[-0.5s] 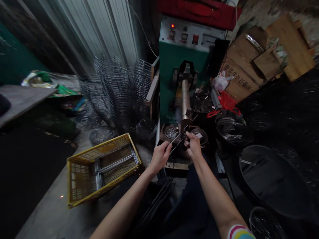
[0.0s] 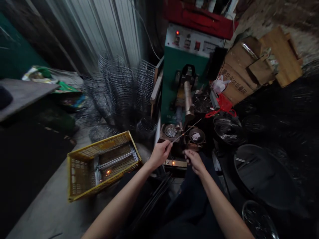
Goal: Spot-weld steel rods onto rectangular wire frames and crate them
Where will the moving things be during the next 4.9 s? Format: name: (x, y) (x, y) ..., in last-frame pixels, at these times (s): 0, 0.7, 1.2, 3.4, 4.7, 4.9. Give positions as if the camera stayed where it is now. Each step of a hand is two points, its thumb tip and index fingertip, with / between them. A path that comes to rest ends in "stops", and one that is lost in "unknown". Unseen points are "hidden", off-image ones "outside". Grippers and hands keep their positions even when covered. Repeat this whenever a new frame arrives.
rectangular wire frame with crossbar: (182, 135) (103, 145) (102, 139) (176, 141) (170, 158) (170, 159)
pliers: hidden hidden hidden (222, 163) (180, 168) (179, 166)
left hand: (172, 144)/(171, 151) (87, 165)/(93, 166) (23, 199)/(19, 199) (176, 164)/(174, 165) (181, 192)/(182, 193) (178, 192)/(180, 196)
right hand: (186, 150)/(185, 154) (171, 201)/(168, 199) (168, 201)/(168, 196) (221, 158)/(218, 158) (181, 177)/(180, 179) (180, 174)/(177, 175)

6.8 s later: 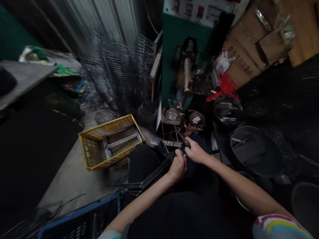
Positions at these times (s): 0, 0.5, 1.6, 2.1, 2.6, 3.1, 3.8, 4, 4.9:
rectangular wire frame with crossbar: (172, 131) (181, 127) (176, 128) (164, 126) (156, 129) (165, 132) (167, 140) (173, 147) (169, 142)
pliers: (185, 141) (191, 137) (187, 128) (176, 127) (169, 136) (178, 137) (185, 144) (194, 147) (183, 143)
left hand: (184, 156)/(184, 153) (189, 149)/(188, 150) (178, 151)/(178, 156) (163, 146)/(166, 152) (153, 148)/(156, 155) (166, 155)/(166, 160) (171, 165)/(171, 164) (179, 173)/(179, 169) (167, 159)/(164, 165)
right hand: (186, 148)/(181, 143) (190, 145)/(187, 141) (185, 130)/(191, 125) (179, 135)/(181, 134) (169, 141)/(170, 141) (179, 145)/(181, 145) (184, 150)/(183, 149) (195, 157)/(195, 153) (183, 148)/(180, 141)

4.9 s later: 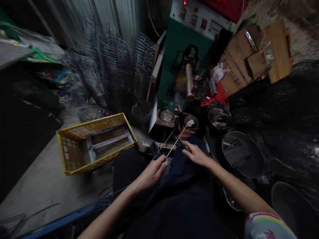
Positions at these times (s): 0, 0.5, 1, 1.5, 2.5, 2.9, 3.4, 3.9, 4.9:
rectangular wire frame with crossbar: (170, 144) (177, 150) (185, 164) (177, 156) (180, 158) (180, 153) (182, 152) (180, 151) (174, 145)
pliers: (183, 145) (191, 157) (207, 180) (192, 166) (201, 165) (193, 158) (194, 160) (190, 159) (177, 154)
left hand: (169, 162)/(166, 168) (175, 173)/(172, 179) (182, 204)/(180, 196) (176, 178)/(171, 188) (177, 175)/(173, 183) (175, 166)/(171, 175) (176, 168)/(171, 176) (172, 168)/(169, 175) (167, 161)/(165, 169)
right hand: (184, 151)/(180, 143) (191, 164)/(189, 161) (204, 185)/(205, 187) (188, 172)/(186, 169) (195, 171)/(197, 172) (190, 163)/(189, 162) (193, 167)/(193, 165) (188, 165)/(187, 162) (175, 158)/(173, 153)

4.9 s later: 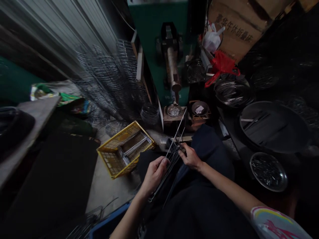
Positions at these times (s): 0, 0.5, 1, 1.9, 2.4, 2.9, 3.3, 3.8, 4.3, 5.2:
rectangular wire frame with crossbar: (173, 141) (176, 139) (173, 138) (178, 140) (179, 141) (180, 137) (185, 132) (179, 164) (176, 157) (172, 152)
pliers: (181, 148) (188, 150) (189, 148) (192, 146) (193, 149) (195, 141) (209, 141) (209, 162) (209, 157) (212, 158)
left hand: (168, 159)/(170, 166) (168, 159)/(169, 165) (163, 159)/(165, 165) (170, 159)/(170, 166) (170, 162)/(169, 168) (173, 159)/(176, 164) (193, 170)/(196, 167) (172, 136)/(176, 123) (168, 132)/(164, 133) (180, 131)/(176, 133)
right hand: (179, 152)/(178, 148) (187, 154)/(185, 152) (187, 152)/(187, 153) (191, 152)/(188, 149) (192, 153)/(188, 148) (195, 147)/(190, 140) (206, 147)/(200, 138) (211, 170)/(200, 159) (208, 163)/(201, 154) (211, 166)/(210, 164)

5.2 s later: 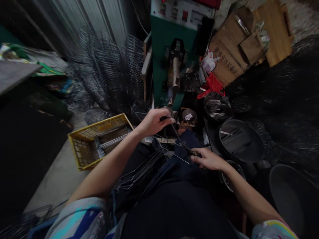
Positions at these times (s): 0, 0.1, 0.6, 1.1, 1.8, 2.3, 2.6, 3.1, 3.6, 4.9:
rectangular wire frame with crossbar: (163, 136) (161, 136) (160, 139) (163, 138) (162, 136) (165, 137) (168, 136) (160, 127) (163, 120) (240, 103)
pliers: (193, 153) (195, 153) (196, 153) (201, 156) (199, 158) (194, 165) (203, 147) (197, 126) (198, 123) hidden
left hand: (175, 120)/(170, 122) (174, 120)/(170, 123) (183, 132)/(177, 132) (190, 133)/(186, 132) (191, 139)/(185, 140) (194, 140)/(189, 140) (186, 125)/(181, 126) (157, 100)/(152, 103) (145, 95)/(139, 99) (202, 73)/(198, 87)
right hand: (191, 158)/(190, 158) (193, 159)/(192, 159) (196, 160)/(194, 162) (200, 164)/(196, 161) (198, 168)/(194, 163) (197, 172)/(193, 170) (201, 155)/(199, 151) (198, 133)/(196, 128) (198, 128)/(195, 123) (214, 171)/(206, 162)

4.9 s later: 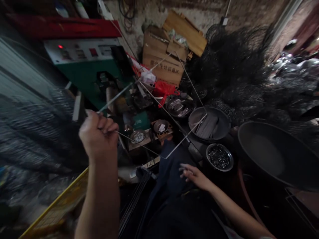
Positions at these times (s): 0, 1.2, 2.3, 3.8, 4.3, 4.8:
rectangular wire frame with crossbar: (160, 108) (186, 129) (144, 178) (142, 163) (141, 159) (142, 157)
left hand: (95, 107)/(103, 119) (145, 131)/(144, 136) (92, 154)/(87, 163) unknown
right hand: (185, 173)/(179, 167) (197, 162)/(194, 165) (159, 129)/(158, 128) (148, 124)/(149, 124) (148, 122)/(150, 123) (148, 121)/(150, 121)

